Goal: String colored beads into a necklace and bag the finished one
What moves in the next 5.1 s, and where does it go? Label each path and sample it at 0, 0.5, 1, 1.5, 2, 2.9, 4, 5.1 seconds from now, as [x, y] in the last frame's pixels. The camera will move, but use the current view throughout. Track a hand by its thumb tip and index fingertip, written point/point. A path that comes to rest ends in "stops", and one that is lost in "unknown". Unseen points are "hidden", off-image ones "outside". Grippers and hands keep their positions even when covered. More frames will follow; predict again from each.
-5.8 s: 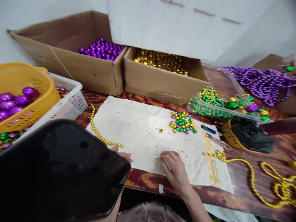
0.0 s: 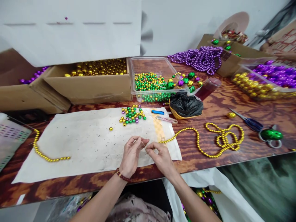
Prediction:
long gold bead strand: [216, 141] [217, 140] [198, 140] [216, 142] [216, 141] [219, 140] [217, 140] [210, 134]
left hand: [143, 138]/[141, 141] [147, 142]/[146, 145] [151, 146]/[147, 146] [150, 143]/[149, 146] [142, 137]/[141, 141] [134, 128]/[133, 132] [122, 142]/[123, 147] [110, 144]/[115, 138]
right hand: [148, 149]/[147, 153] [148, 147]/[145, 148] [156, 152]/[153, 155] [162, 141]/[160, 141] [159, 136]/[159, 134] [184, 130]/[183, 132] [153, 135]/[150, 132] [124, 142]/[123, 148]

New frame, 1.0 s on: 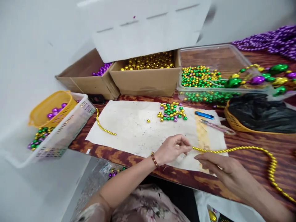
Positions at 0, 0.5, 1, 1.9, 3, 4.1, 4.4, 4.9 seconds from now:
long gold bead strand: [272, 166] outside outside outside outside outside outside outside
left hand: [198, 150]/[188, 148] [194, 146]/[191, 149] [184, 137]/[180, 140] [178, 126]/[173, 129] [162, 135]/[160, 140] [150, 134]/[154, 129] [171, 131]/[174, 132] [189, 119]/[192, 120]
right hand: [201, 159]/[195, 161] [213, 149]/[208, 148] [208, 142]/[205, 139] [255, 145]/[250, 148] [195, 138]/[191, 135] [164, 136]/[162, 141] [178, 130]/[176, 134] [190, 133]/[187, 135]

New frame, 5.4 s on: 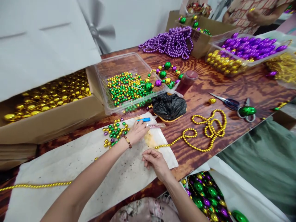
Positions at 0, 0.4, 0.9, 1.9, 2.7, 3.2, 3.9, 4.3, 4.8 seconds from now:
long gold bead strand: [206, 131] [204, 130] [205, 130] [185, 151] [176, 154] [175, 154] [176, 153] stops
left hand: [146, 131]/[147, 131] [146, 131]/[146, 131] [149, 128]/[150, 130] [104, 179]/[109, 168] [102, 180]/[106, 171] [103, 180]/[108, 170] [103, 179]/[108, 172] [104, 180]/[110, 171] [105, 180]/[111, 171]
right hand: [143, 155]/[143, 155] [142, 156]/[142, 156] [141, 155]/[141, 159] [107, 174]/[107, 180] [102, 176]/[101, 183] [103, 176]/[102, 183] [104, 176]/[102, 183] [105, 176]/[104, 182] [105, 174]/[104, 181]

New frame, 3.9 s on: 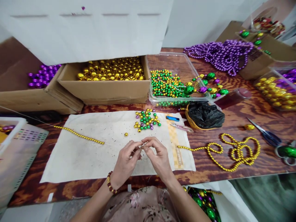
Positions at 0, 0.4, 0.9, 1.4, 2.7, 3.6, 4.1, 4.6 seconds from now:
short gold bead strand: [80, 136] [80, 136] [80, 136] [80, 136] [80, 136] [65, 128] [94, 128] [113, 162]
long gold bead strand: [232, 151] [233, 151] [232, 151] [235, 153] [203, 159] hidden hidden [169, 179]
left hand: [141, 149]/[145, 146] [142, 150]/[146, 145] [142, 150]/[147, 146] [140, 151]/[149, 147] [100, 161]/[108, 155] [44, 115]/[39, 110] outside unknown
right hand: [145, 147]/[144, 151] [146, 147]/[145, 151] [146, 146]/[145, 150] [146, 144]/[145, 150] [111, 153]/[106, 153] unknown

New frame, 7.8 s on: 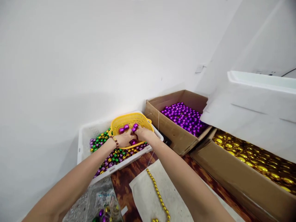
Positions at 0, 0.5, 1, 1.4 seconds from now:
handful of large purple beads: [135, 128] [164, 172] outside [243, 221]
handful of large purple beads: hidden [133, 138] [173, 172] [221, 213]
right hand: [138, 137]/[136, 133] [159, 182]/[158, 170] outside/[234, 220] outside/[231, 217]

